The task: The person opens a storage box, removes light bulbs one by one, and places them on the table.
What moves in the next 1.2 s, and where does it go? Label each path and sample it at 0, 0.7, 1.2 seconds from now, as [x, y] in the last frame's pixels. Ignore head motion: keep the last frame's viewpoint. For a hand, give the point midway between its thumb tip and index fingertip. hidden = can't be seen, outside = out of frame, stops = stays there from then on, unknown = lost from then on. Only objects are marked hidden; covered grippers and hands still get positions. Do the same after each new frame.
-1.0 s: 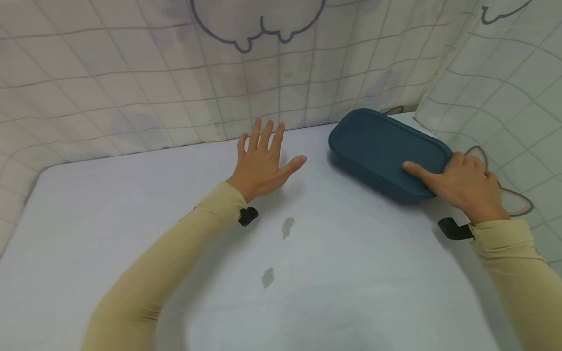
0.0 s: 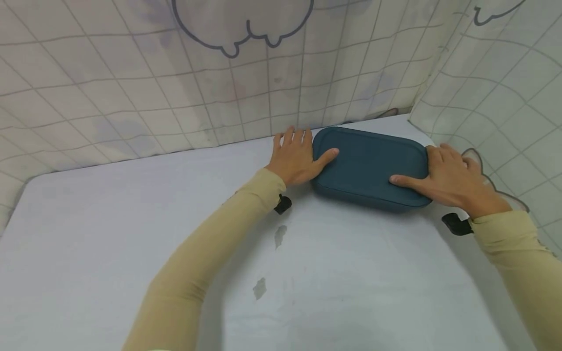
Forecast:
dark teal storage box: [370, 178] [361, 185] [344, 192]
dark teal box lid: [371, 167] [362, 174] [345, 181]
left hand: [320, 144] [313, 160] [294, 171]
right hand: [406, 166] [397, 171] [380, 179]

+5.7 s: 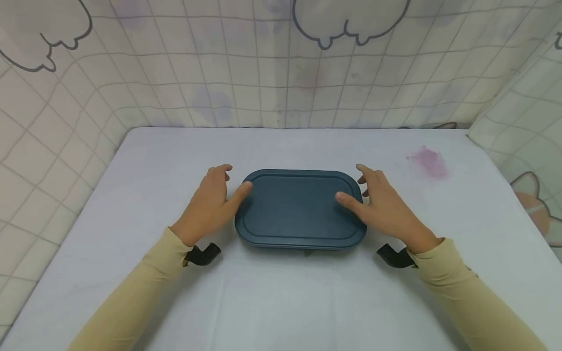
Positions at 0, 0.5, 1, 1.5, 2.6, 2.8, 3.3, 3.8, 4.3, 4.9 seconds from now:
dark teal box lid: [300, 208] [300, 208] [300, 208] [300, 208] [299, 207] [299, 207] [299, 204] [296, 199] [295, 187] [293, 167]
left hand: [241, 177] [237, 181] [241, 192] [241, 195] [241, 193] [240, 194] [239, 191] [235, 186] [233, 176] [232, 158]
right hand: [346, 180] [357, 181] [356, 193] [356, 193] [355, 192] [355, 192] [356, 190] [353, 183] [352, 171] [349, 153]

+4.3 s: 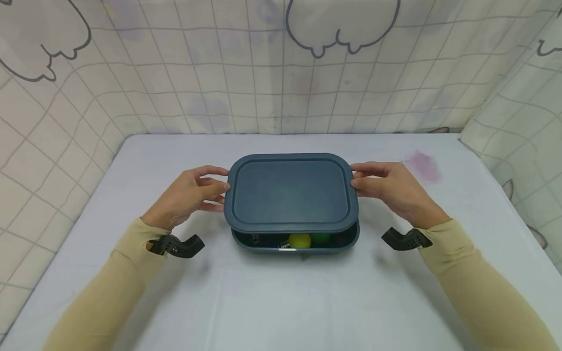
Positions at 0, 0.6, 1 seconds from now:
dark teal box lid: [291, 192] [288, 173] [287, 164]
left hand: [229, 181] [229, 164] [229, 155]
right hand: [346, 176] [344, 158] [340, 150]

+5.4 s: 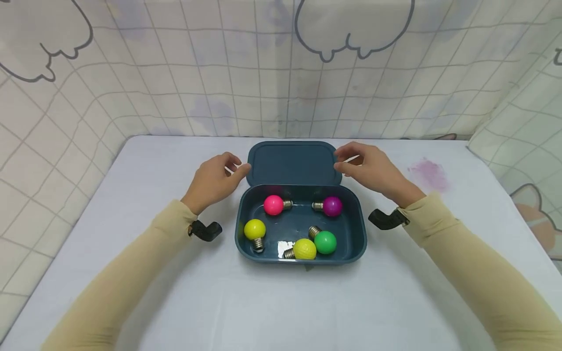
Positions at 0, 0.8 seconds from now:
left hand: [245, 168] [254, 192]
right hand: [333, 162] [326, 193]

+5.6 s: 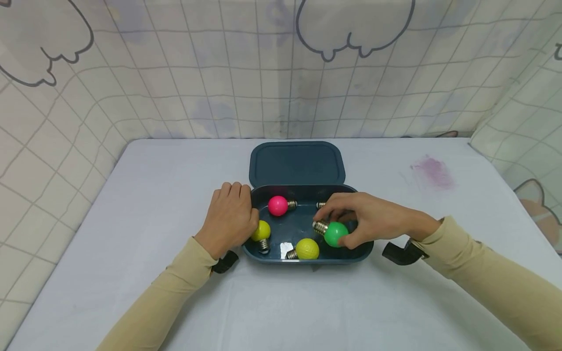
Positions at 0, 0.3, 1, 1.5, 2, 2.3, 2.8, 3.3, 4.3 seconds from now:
green light bulb: [335, 233] [337, 229] [346, 218] [356, 211] [373, 202] [380, 201] [387, 197] [391, 194] [393, 197]
right hand: [325, 229] [328, 224] [338, 213] [347, 205] [366, 197] [371, 196] [380, 191] stops

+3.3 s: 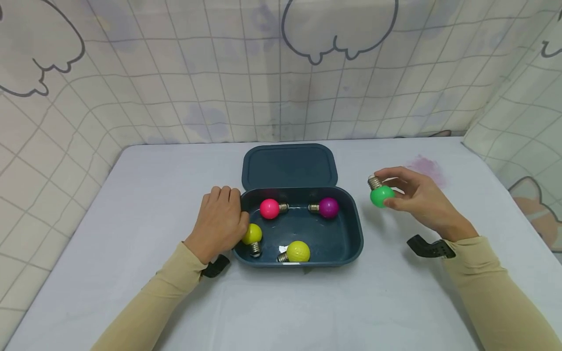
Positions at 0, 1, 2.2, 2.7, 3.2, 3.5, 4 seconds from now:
right hand: [375, 190] [376, 192] [379, 191] [378, 188] [380, 186] [383, 182] [380, 175]

